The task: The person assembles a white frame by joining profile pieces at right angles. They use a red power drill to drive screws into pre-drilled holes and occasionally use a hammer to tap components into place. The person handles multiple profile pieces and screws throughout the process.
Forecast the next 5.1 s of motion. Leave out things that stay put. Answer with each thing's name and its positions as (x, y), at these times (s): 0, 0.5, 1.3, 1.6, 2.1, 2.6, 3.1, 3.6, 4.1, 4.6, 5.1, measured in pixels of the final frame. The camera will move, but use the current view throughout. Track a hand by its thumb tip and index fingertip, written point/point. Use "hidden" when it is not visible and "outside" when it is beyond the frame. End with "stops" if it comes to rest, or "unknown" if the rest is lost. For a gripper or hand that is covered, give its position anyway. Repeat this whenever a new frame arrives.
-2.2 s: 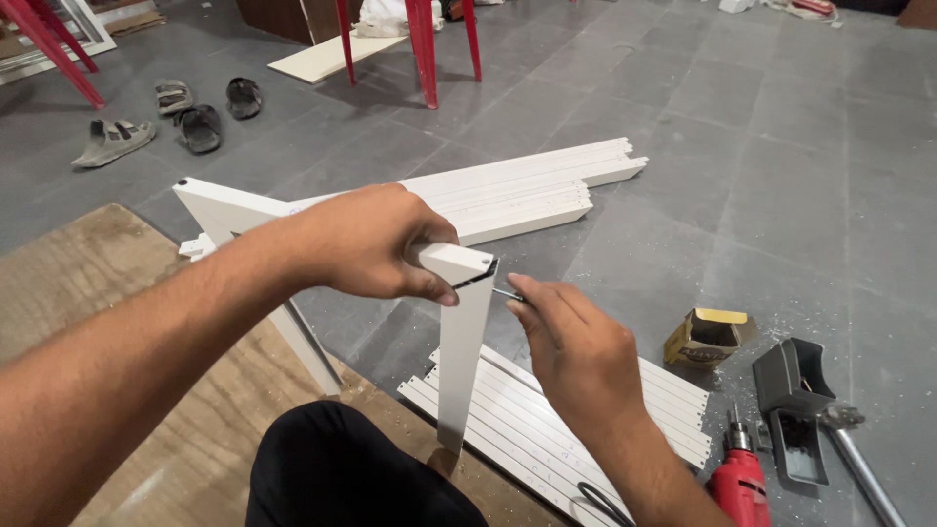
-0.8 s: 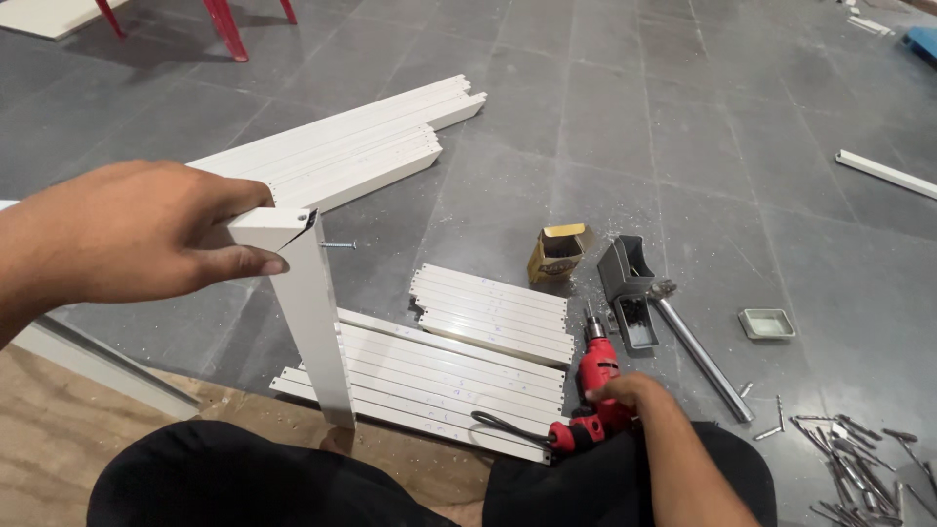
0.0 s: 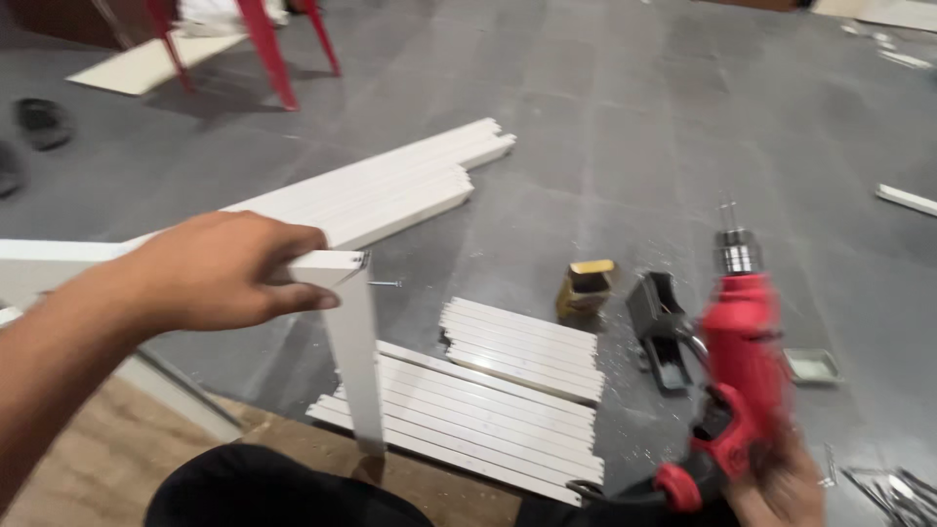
white profile frame: (146, 256) (118, 287) (126, 279) (126, 281) (121, 291) (143, 267) (131, 271) (134, 268) (134, 273) (146, 281) (147, 281)
red power drill: (744, 366) (658, 342) (610, 364) (599, 357) (599, 324) (616, 349) (608, 364) (610, 370) (623, 372) (636, 371) (632, 376)
long silver screw: (385, 284) (385, 284) (385, 284) (385, 284) (385, 284) (377, 325) (374, 317) (371, 318) (378, 328) (393, 344) (395, 344)
left hand: (333, 306)/(300, 281) (323, 326)/(310, 292) (319, 322)/(307, 288) (315, 320)/(307, 282) (318, 329)/(305, 295) (313, 328)/(324, 292) (314, 330)/(321, 293) (297, 336)/(317, 296) (335, 345)/(324, 304) (334, 356)/(319, 313) (339, 359)/(313, 319)
right hand: (766, 411)/(726, 379) (693, 369)/(669, 320) (665, 402)/(634, 339) (652, 384)/(602, 338) (654, 345)/(602, 309) (689, 381)/(623, 329) (659, 385)/(600, 343) (670, 380)/(613, 345) (674, 370)/(629, 345) (676, 352)/(642, 333) (688, 366)/(648, 347)

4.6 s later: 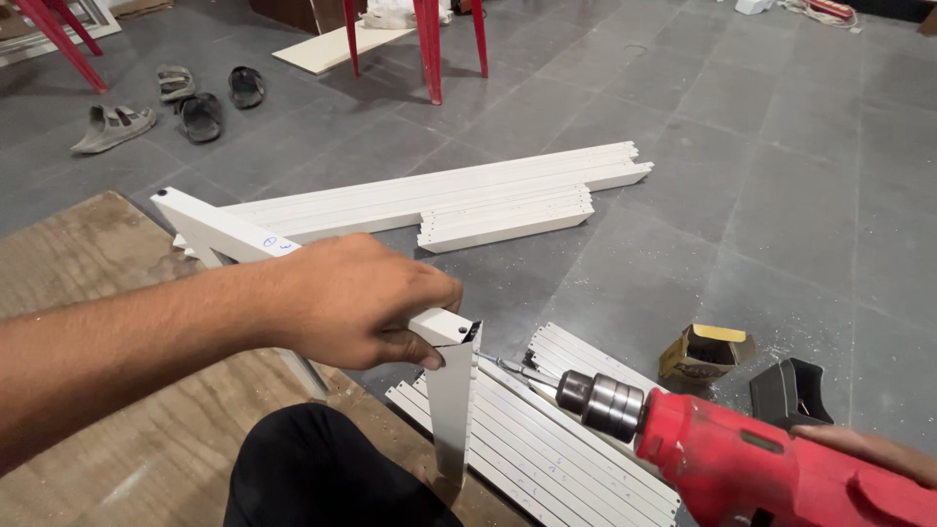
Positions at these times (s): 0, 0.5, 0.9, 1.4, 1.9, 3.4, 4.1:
white profile frame: (286, 253) (285, 254) (290, 260) (308, 253) (312, 258) (314, 253) (306, 241)
red power drill: (761, 471) (756, 479) (751, 492) (748, 489) (726, 492) (722, 497) (696, 467)
left hand: (430, 372)/(427, 321) (434, 377)/(420, 326) (440, 388)/(431, 336) (447, 383)/(435, 338) (446, 387)/(439, 340) (446, 383)/(438, 340) (459, 339)/(477, 292)
right hand: (830, 472)/(783, 431) (848, 500)/(790, 454) (853, 519)/(789, 464) outside/(786, 467) outside/(784, 464) outside/(787, 481) outside/(703, 458)

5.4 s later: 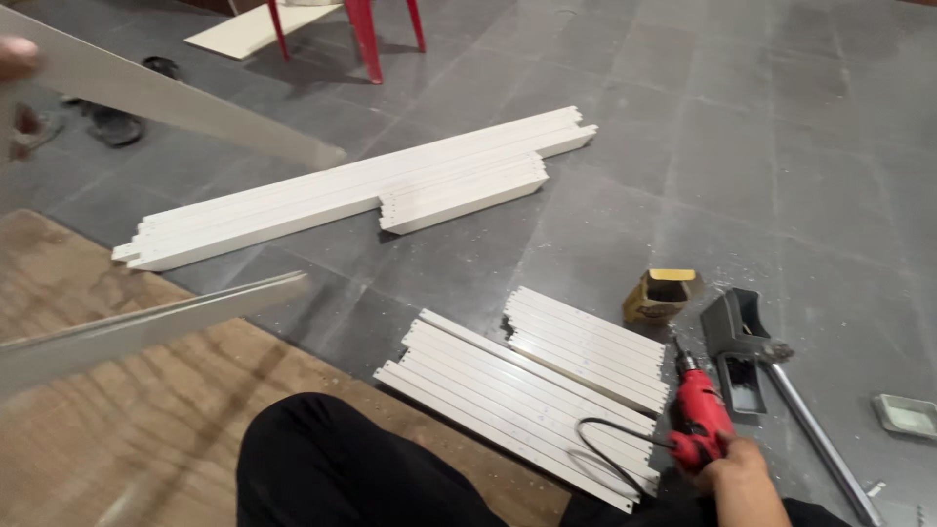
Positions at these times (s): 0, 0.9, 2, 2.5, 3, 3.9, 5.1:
white profile frame: (29, 190) (220, 285) (492, 332) (417, 313) (403, 309) (415, 301) (419, 295)
wide stack of short white profiles: (515, 410) (501, 364) (547, 322) stops
left hand: (93, 134)/(52, 124) (152, 215)/(190, 240) (502, 356)/(479, 304) (537, 357)/(529, 326) (521, 358)/(513, 327) (520, 349)/(511, 317) (522, 343)/(513, 313)
right hand: (727, 414)/(714, 418) (489, 419)/(490, 376) (500, 387)/(506, 379) (517, 386)/(523, 375) (514, 384)/(520, 374) (543, 342)/(545, 316) (713, 353)/(713, 336)

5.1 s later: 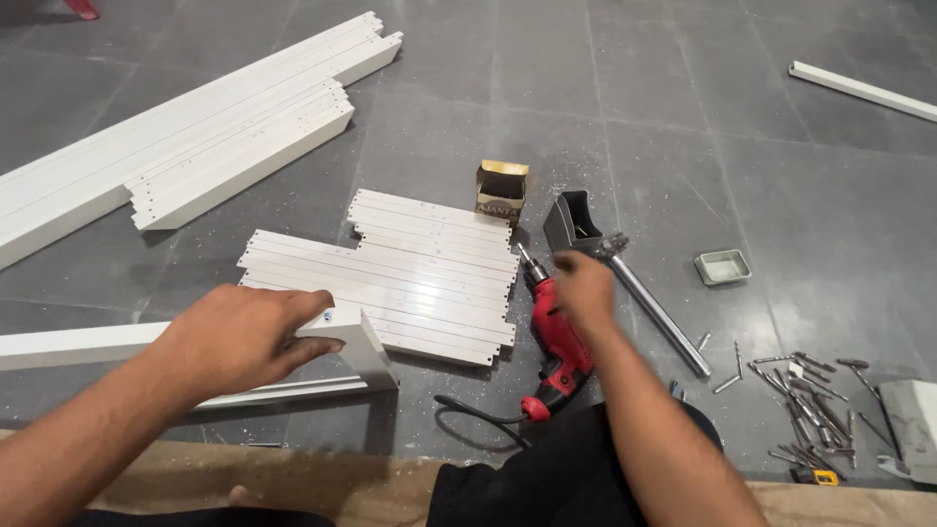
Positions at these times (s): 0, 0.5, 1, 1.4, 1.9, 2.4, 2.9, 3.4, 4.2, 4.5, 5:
white profile frame: (161, 341) (152, 332) (153, 335) (153, 334) (143, 334) (143, 342) (138, 339) (140, 340) (152, 328) (141, 331) (135, 335)
metal-handled hammer: (656, 306) (656, 306) (656, 306) (656, 306) (650, 289) (528, 256) (254, 355) (194, 382) (693, 333) (652, 320) (650, 344)
right hand: (556, 272)/(553, 254) (585, 283)/(591, 276) (591, 285)/(593, 281) (585, 290)/(595, 283) (651, 302)/(662, 299) (573, 283)/(585, 254) (464, 324)/(458, 264) (456, 329)/(456, 266) (693, 352)/(708, 332) (650, 327)/(660, 312) (578, 281)/(576, 274)

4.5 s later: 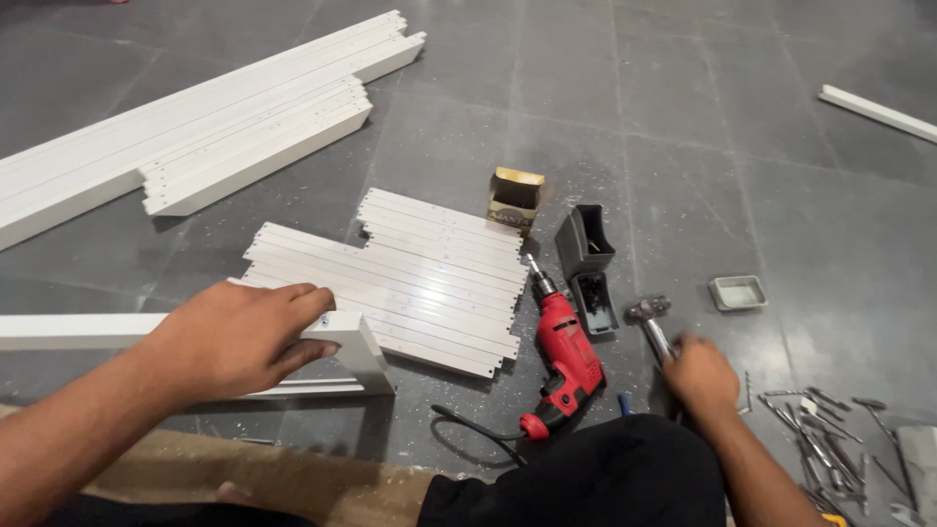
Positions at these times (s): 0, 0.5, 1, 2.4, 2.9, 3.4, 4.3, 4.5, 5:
white profile frame: (146, 331) (141, 334) (146, 338) (139, 334) (133, 336) (134, 334) (151, 323) (128, 330) (137, 337)
red power drill: (567, 353) (567, 353) (567, 353) (567, 353) (567, 353) (567, 353) (575, 331) (591, 330) (656, 261)
metal-handled hammer: (668, 359) (671, 386) stops
right hand: (664, 360)/(675, 345) (592, 306)/(590, 298) (599, 285)/(601, 275) (380, 324)/(379, 311) (376, 307)/(378, 331) (370, 316)/(377, 325) (593, 335)/(580, 348) (617, 336)/(608, 338) (697, 314)/(648, 261)

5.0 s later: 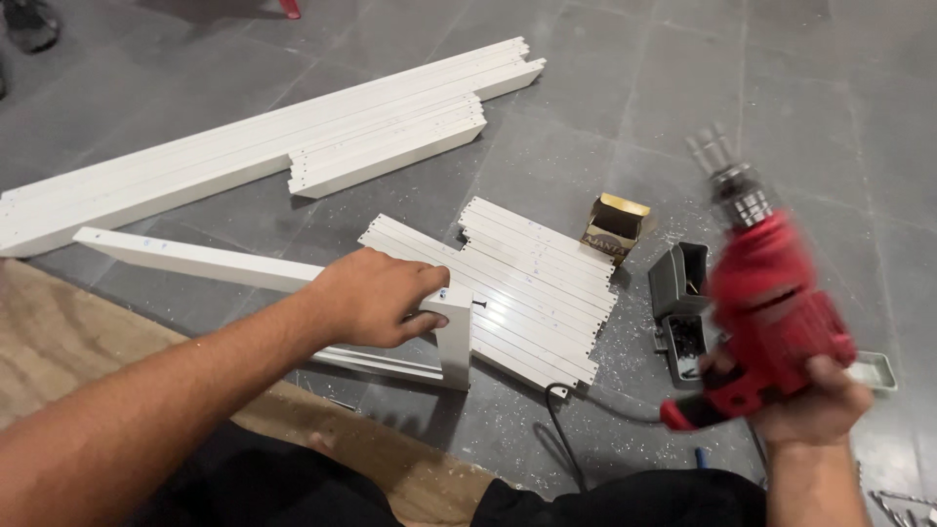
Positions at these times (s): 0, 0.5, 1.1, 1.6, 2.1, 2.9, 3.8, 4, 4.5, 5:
red power drill: (776, 307) (668, 368) (666, 364) (668, 359) (667, 365) (660, 362) (666, 368) (678, 372) (755, 333) (667, 219)
black screw: (479, 305) (479, 305) (479, 305) (482, 304) (476, 306) (470, 308) (477, 323) (477, 315) hidden hidden
left hand: (438, 324)/(421, 296) (437, 316)/(420, 291) (442, 316)/(424, 292) (441, 320)/(422, 296) (436, 322)/(416, 297) (431, 328)/(414, 302) (433, 338)/(425, 310) (435, 334)/(431, 303) (440, 339)/(436, 311) (449, 336)/(446, 308)
right hand: (815, 373)/(762, 308) (724, 400)/(667, 340) (718, 393)/(663, 337) (723, 387)/(664, 329) (717, 398)/(661, 332) (710, 399)/(661, 332) (725, 387)/(669, 347) (741, 387)/(698, 357) (782, 388)/(772, 301) (704, 271)/(678, 166)

